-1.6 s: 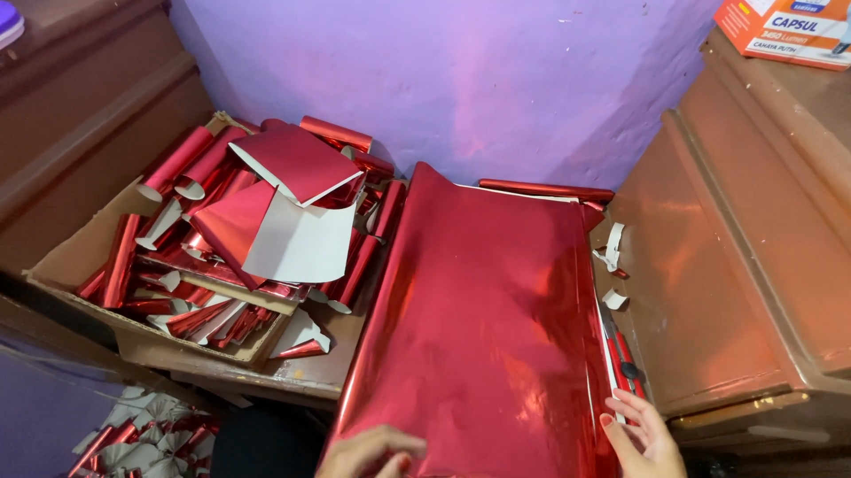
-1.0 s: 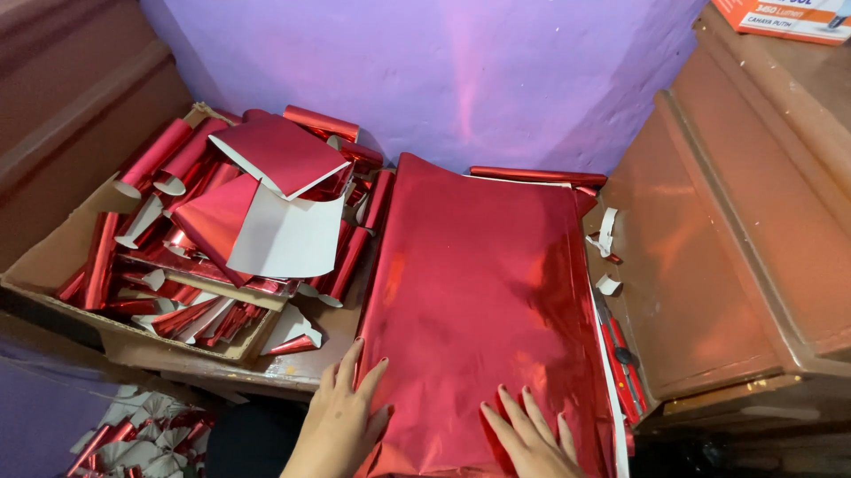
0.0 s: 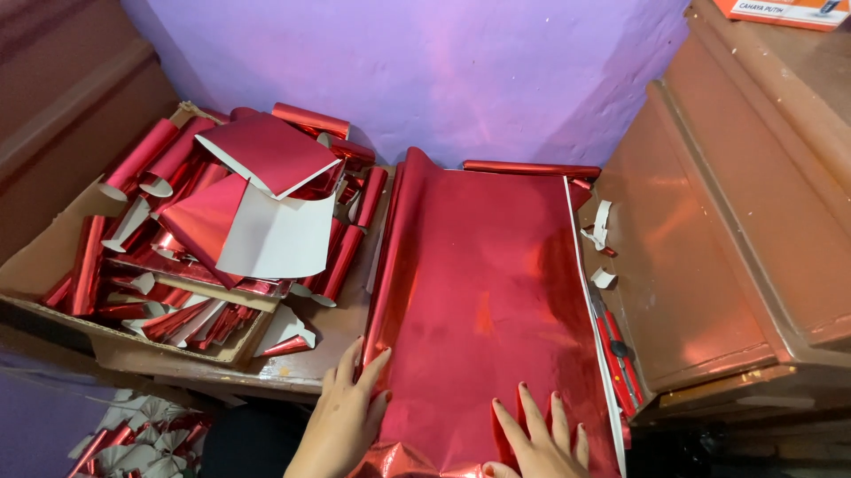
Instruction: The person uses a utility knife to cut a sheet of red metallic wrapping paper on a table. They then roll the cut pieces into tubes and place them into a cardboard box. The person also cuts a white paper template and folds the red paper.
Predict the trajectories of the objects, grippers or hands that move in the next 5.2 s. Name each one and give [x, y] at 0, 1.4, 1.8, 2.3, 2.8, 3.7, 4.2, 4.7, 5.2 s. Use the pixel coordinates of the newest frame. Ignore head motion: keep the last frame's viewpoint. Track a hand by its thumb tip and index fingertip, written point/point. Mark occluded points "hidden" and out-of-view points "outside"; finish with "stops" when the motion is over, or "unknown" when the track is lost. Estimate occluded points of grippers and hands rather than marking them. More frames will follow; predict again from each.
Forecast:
left hand: [384, 400]/[386, 356] [404, 399]/[417, 375] [395, 400]/[416, 368] [385, 381]/[390, 328] [381, 405]/[372, 330] [379, 409]/[375, 333] [381, 404]/[396, 348] [423, 401]/[418, 342] [421, 398]/[421, 304]
right hand: [482, 466]/[500, 406] [499, 435]/[499, 402] [494, 423]/[491, 388] [493, 425]/[488, 391] [498, 429]/[492, 391] [502, 430]/[493, 393] [498, 428]/[492, 390] [500, 418]/[493, 386] [405, 344]/[412, 314]

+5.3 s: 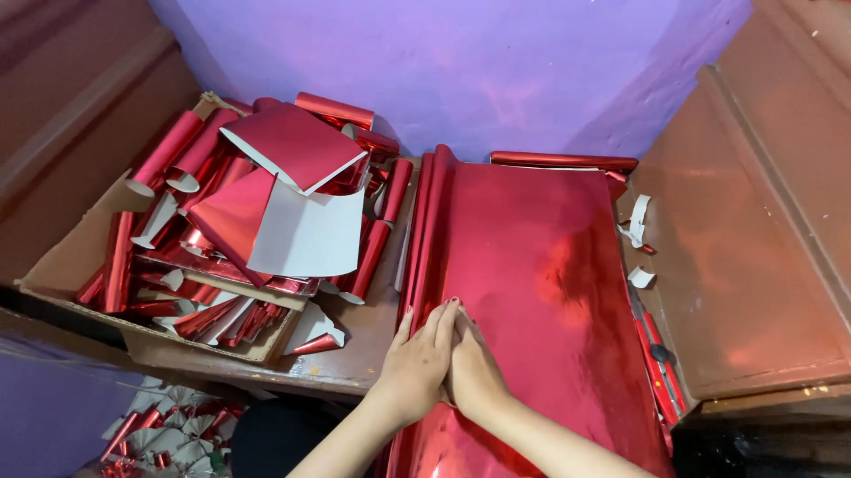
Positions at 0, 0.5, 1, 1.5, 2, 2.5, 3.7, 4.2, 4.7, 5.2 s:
left hand: [439, 380]/[449, 302] [417, 363]/[420, 316] [398, 328]/[396, 316] [398, 317]/[396, 316] [384, 379]/[389, 327] [389, 459]/[378, 370] [390, 321]/[391, 327] [393, 333]/[396, 339] [377, 437]/[379, 456] [370, 463]/outside
right hand: [445, 318]/[437, 312] [437, 345]/[428, 324] [447, 356]/[409, 318] [443, 354]/[409, 319] [443, 356]/[408, 321] [447, 356]/[408, 321] [441, 353]/[411, 320] [443, 355]/[409, 312] [441, 355]/[407, 313] [437, 354]/[402, 313]

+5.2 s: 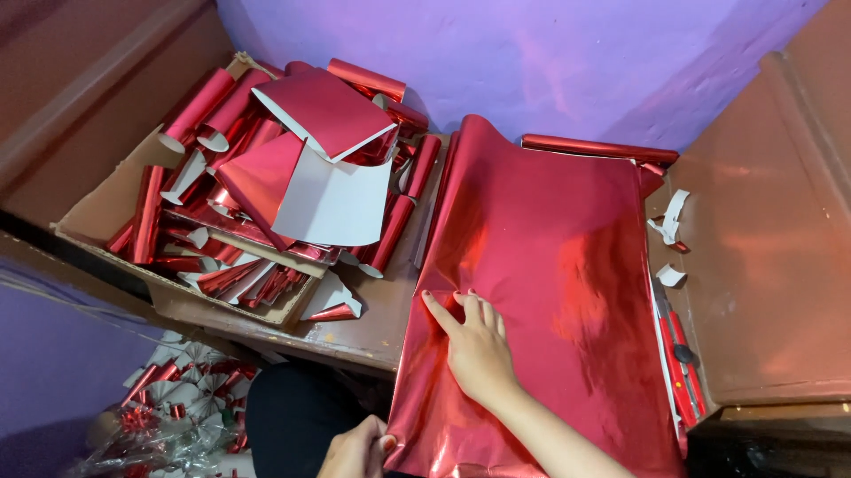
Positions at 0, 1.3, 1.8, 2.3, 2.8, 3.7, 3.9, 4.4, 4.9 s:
red metallic wrapping paper sheet: [539, 299] [556, 312] [571, 315] [558, 310] [552, 310] [581, 318] [582, 303] [530, 290] [535, 291]
left hand: [385, 436]/[387, 452] [439, 379]/[432, 315] [445, 324]/[449, 326] [440, 261]/[439, 263] [426, 266]/[422, 236] [437, 396]/[412, 399] [426, 383]/[408, 400] [425, 366]/[413, 337] [424, 369]/[416, 320]
right hand: [460, 337]/[428, 293] [448, 469]/[455, 477] [441, 468]/[446, 475] outside unknown

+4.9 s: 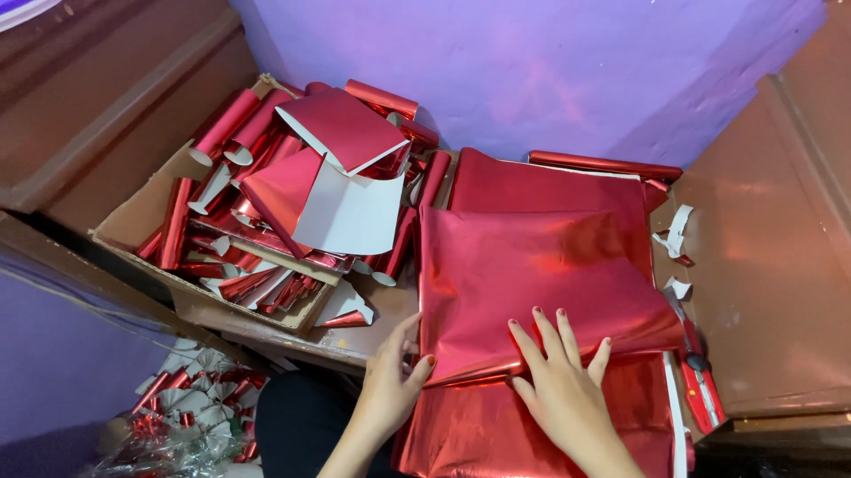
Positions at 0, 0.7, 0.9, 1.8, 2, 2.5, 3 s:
red metallic wrapping paper sheet: [539, 292] [548, 273] [551, 269] [566, 268] [572, 272] [559, 276] [523, 259]
left hand: [430, 364]/[423, 318] [511, 379]/[501, 348] [522, 376]/[511, 348] [529, 355]/[531, 366] [492, 318]/[497, 325] [431, 278]/[444, 279] [428, 308]/[430, 296]
right hand: [511, 384]/[511, 328] [533, 396]/[527, 382] [546, 395]/[548, 373] [559, 405]/[557, 383] [565, 414]/[566, 391] [591, 421]/[604, 387] [617, 379]/[616, 359]

